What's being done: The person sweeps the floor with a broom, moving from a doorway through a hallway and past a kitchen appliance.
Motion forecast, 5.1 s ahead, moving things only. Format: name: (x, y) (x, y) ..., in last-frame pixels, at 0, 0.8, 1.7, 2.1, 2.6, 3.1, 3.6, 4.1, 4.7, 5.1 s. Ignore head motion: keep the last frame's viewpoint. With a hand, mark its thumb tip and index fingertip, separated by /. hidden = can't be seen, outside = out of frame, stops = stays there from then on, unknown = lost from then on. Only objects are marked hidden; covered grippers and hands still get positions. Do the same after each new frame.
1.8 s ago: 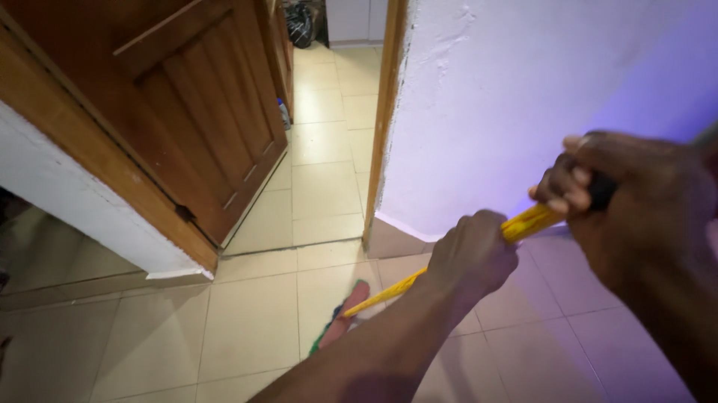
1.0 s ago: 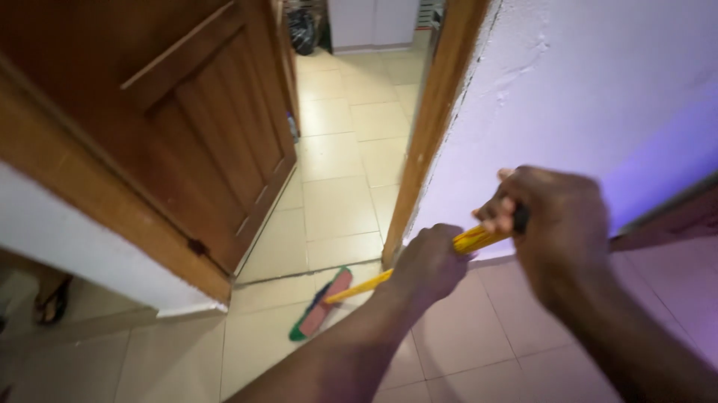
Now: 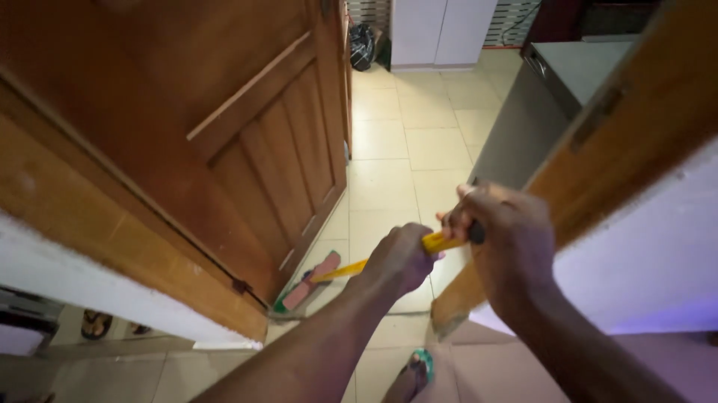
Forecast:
broom with yellow handle: (359, 268) (555, 106) (484, 77) (488, 27) (464, 13) outside (476, 47) (508, 75) (476, 70) (451, 71)
left hand: (443, 255)/(434, 250) (560, 141)/(542, 155) (493, 109)/(479, 115) (497, 56)/(484, 70) (473, 36)/(465, 47) (516, 30)/(502, 37) (518, 82)/(515, 82) (547, 114)/(554, 114) (513, 117)/(524, 112) (473, 121)/(485, 121)
right hand: (465, 196)/(465, 221) (596, 9)/(599, 39) (506, 4)/(505, 11) outside outside outside outside/(547, 3) (617, 26)/(602, 47) (568, 24)/(551, 42) (519, 41)/(498, 57)

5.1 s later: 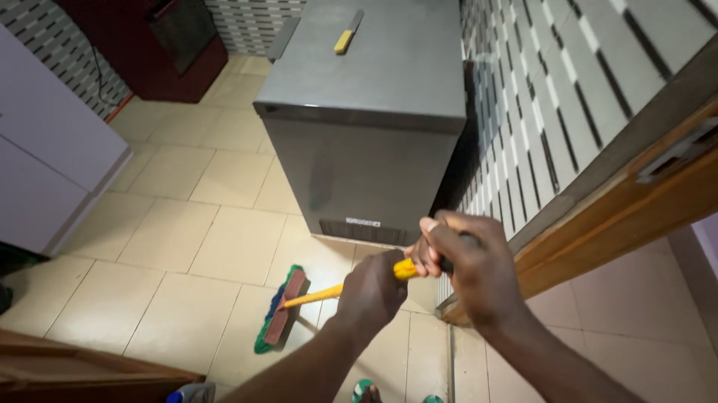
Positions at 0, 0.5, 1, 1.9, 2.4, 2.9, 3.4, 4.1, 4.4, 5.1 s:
broom with yellow handle: (334, 292) (378, 319) (455, 344) (501, 341) (547, 355) (592, 398) (586, 394) (583, 382) (581, 367) (571, 357)
left hand: (401, 282)/(404, 265) (451, 313)/(454, 301) (534, 357)/(535, 350) (582, 362)/(585, 355) (655, 398)/(655, 393) outside outside outside outside outside/(678, 394)
right hand: (427, 222)/(437, 261) (512, 274)/(518, 323) (660, 348)/(658, 402) outside outside outside outside outside outside outside

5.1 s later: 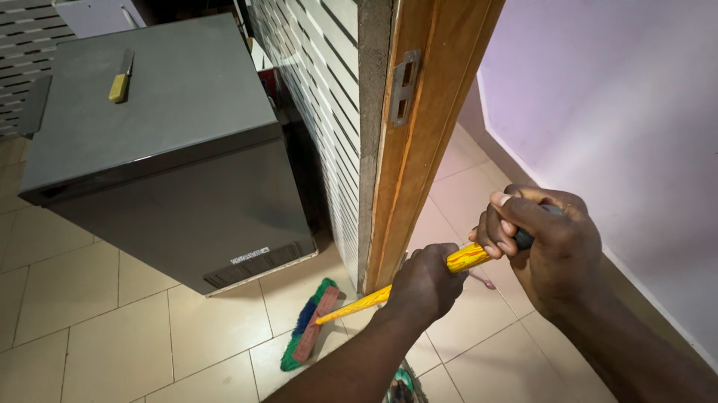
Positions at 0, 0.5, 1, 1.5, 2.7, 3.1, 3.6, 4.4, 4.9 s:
broom with yellow handle: (381, 296) (413, 316) (451, 337) (393, 325) (574, 315) (631, 350) (701, 361) outside outside
left hand: (466, 270)/(458, 270) (513, 276)/(505, 278) (566, 292)/(559, 291) (497, 286)/(492, 278) outside outside outside outside outside
right hand: (504, 197)/(518, 232) (547, 204)/(568, 245) (658, 158)/(697, 200) (550, 190)/(581, 227) outside outside outside outside outside

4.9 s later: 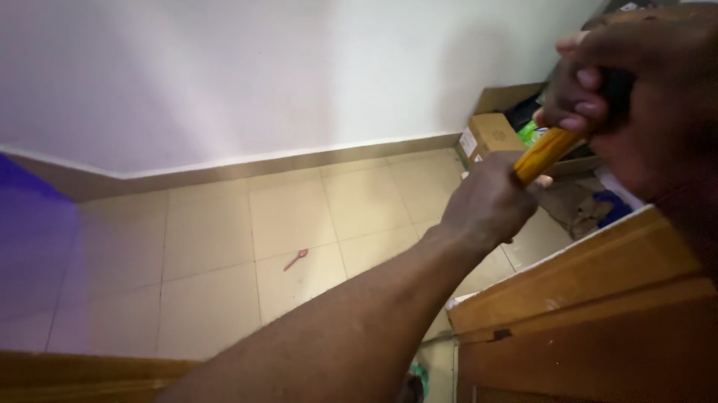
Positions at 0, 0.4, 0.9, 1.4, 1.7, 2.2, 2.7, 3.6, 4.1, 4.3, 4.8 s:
broom with yellow handle: (534, 161) (399, 268) (551, 252) (539, 325) (518, 315) (578, 316) (560, 225) (560, 133) (527, 95) (523, 87) (575, 69)
left hand: (546, 185)/(545, 180) (507, 237)/(508, 221) outside outside (596, 376)/(610, 370) (685, 392)/(701, 382) (628, 269)/(640, 258) (639, 173)/(639, 175) (608, 117)/(608, 118) (594, 106)/(590, 109) (657, 76)/(652, 84)
right hand: (575, 44)/(598, 76) (571, 144)/(578, 175) outside outside outside outside outside outside (691, 23)/(683, 39) (671, 21)/(667, 35) outside/(714, 0)

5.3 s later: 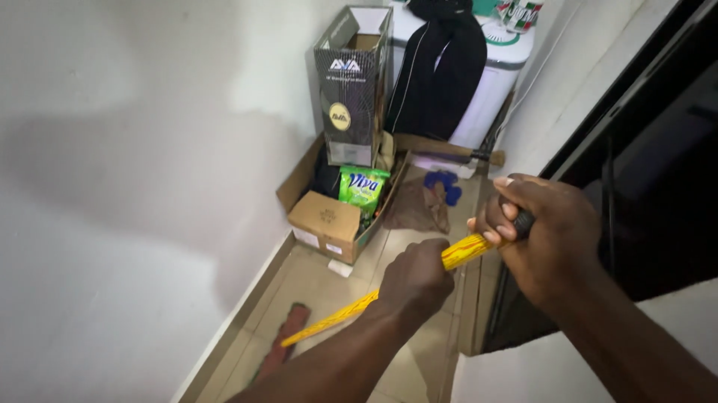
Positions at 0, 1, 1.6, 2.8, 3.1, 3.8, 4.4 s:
broom with yellow handle: (368, 301) (359, 209) (396, 179) (335, 195) (338, 195) (410, 176) (474, 140)
left hand: (449, 264)/(450, 253) (435, 212)/(444, 202) (480, 176)/(487, 170) (408, 204)/(417, 190) (411, 202)/(420, 192) (492, 176)/(491, 177) (549, 139)/(554, 140)
right hand: (508, 182)/(521, 208) (496, 123)/(499, 143) (539, 64)/(540, 87) (449, 114)/(446, 137) (453, 113)/(449, 137) (549, 73)/(555, 91) (621, 40)/(625, 59)

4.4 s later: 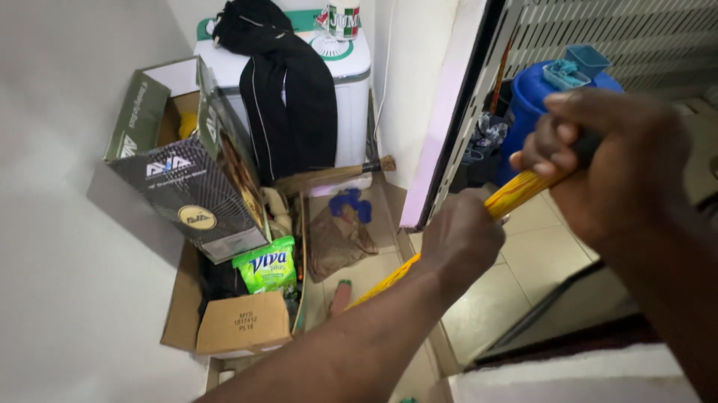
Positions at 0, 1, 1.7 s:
broom with yellow handle: (408, 266) (487, 225) (430, 215)
left hand: (494, 218)/(497, 212) (500, 244)/(486, 255) (438, 244)/(434, 250)
right hand: (562, 99)/(582, 128) (549, 150)/(546, 172) (476, 155)/(469, 180)

